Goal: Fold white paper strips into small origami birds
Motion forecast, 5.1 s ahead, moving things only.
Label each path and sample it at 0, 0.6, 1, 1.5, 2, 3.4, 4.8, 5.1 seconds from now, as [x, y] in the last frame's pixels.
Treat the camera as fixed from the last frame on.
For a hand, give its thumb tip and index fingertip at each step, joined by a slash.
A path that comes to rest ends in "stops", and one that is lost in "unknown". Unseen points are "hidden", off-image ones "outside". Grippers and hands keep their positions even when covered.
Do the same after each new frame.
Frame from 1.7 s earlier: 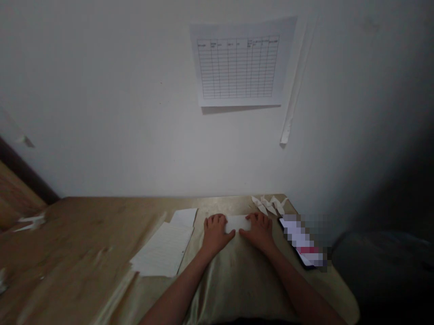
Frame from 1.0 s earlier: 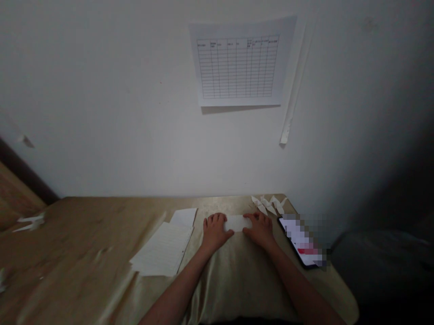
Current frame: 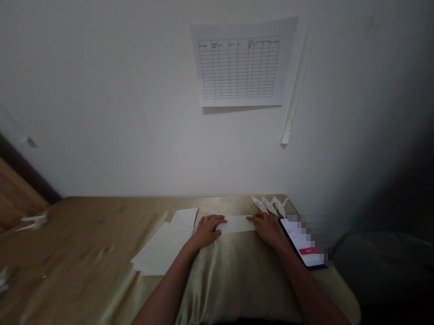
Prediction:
left hand: [217, 234]/[226, 223] [236, 232]/[229, 222] [231, 232]/[228, 222] [220, 234]/[227, 223] [217, 232]/[225, 223] [221, 232]/[227, 221] [229, 240]/[232, 229] [229, 240]/[233, 233]
right hand: [257, 225]/[249, 218] [240, 231]/[247, 218] [246, 231]/[248, 217] [256, 230]/[250, 217] [257, 228]/[251, 218] [252, 228]/[251, 219] [248, 234]/[242, 224] [251, 230]/[241, 222]

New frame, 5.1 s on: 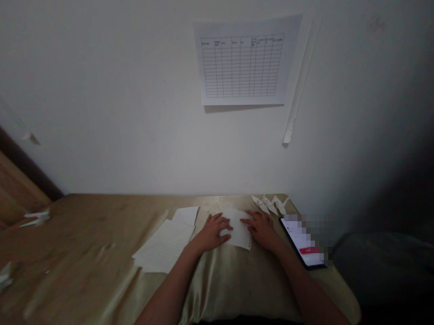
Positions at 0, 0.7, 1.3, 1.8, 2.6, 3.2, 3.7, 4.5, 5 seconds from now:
left hand: [229, 238]/[233, 232] [230, 252]/[235, 231] [229, 261]/[233, 233] [229, 240]/[231, 234] [226, 226]/[229, 223] stops
right hand: [251, 229]/[241, 221] [243, 239]/[237, 224] [244, 241]/[238, 231] unknown

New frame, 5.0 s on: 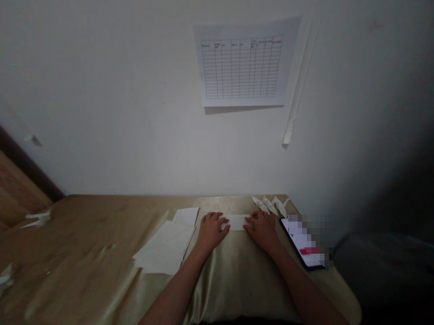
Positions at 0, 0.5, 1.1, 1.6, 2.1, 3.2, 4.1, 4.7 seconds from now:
left hand: [228, 226]/[228, 222] [227, 226]/[228, 220] [226, 225]/[229, 216] [232, 228]/[229, 216] [231, 229]/[228, 216] [215, 230]/[223, 221] [230, 231]/[224, 219] [232, 230]/[224, 218]

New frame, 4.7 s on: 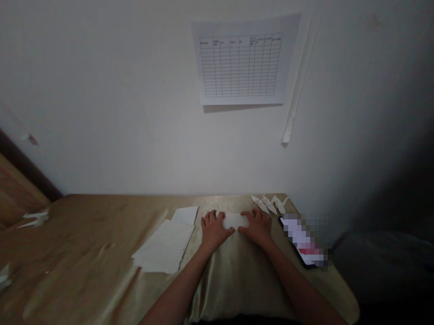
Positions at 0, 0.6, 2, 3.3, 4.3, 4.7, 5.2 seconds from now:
left hand: [232, 229]/[224, 217] [220, 230]/[222, 218] [227, 230]/[223, 219] [219, 230]/[222, 221] [228, 235]/[229, 224] [233, 238]/[231, 225] [236, 239]/[231, 225]
right hand: [240, 229]/[243, 214] [250, 228]/[246, 215] [243, 229]/[247, 216] [249, 232]/[249, 216] [249, 228]/[243, 231] [247, 224]/[245, 225] [245, 221]/[243, 222]

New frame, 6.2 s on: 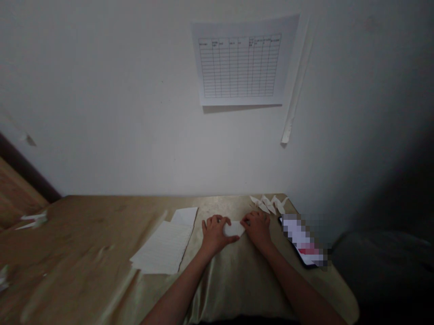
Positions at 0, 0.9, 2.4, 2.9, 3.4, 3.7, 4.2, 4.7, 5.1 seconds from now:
right hand: [243, 221]/[243, 223] [241, 226]/[245, 221] [249, 224]/[249, 218] [255, 221]/[251, 218] [254, 218]/[251, 218] [250, 222]/[250, 217] [245, 233]/[246, 219] stops

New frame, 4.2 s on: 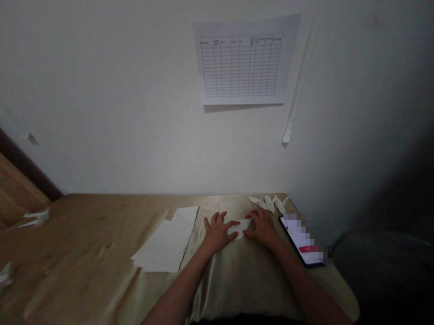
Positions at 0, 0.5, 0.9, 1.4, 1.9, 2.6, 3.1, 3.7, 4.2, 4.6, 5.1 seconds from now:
right hand: [246, 232]/[246, 218] [243, 237]/[245, 219] [244, 235]/[245, 219] [250, 226]/[247, 218] [254, 219]/[250, 217] [253, 219]/[250, 218] [245, 232]/[244, 218] [243, 238]/[244, 218] [247, 230]/[245, 219] [253, 220]/[248, 216] [255, 218]/[249, 215]

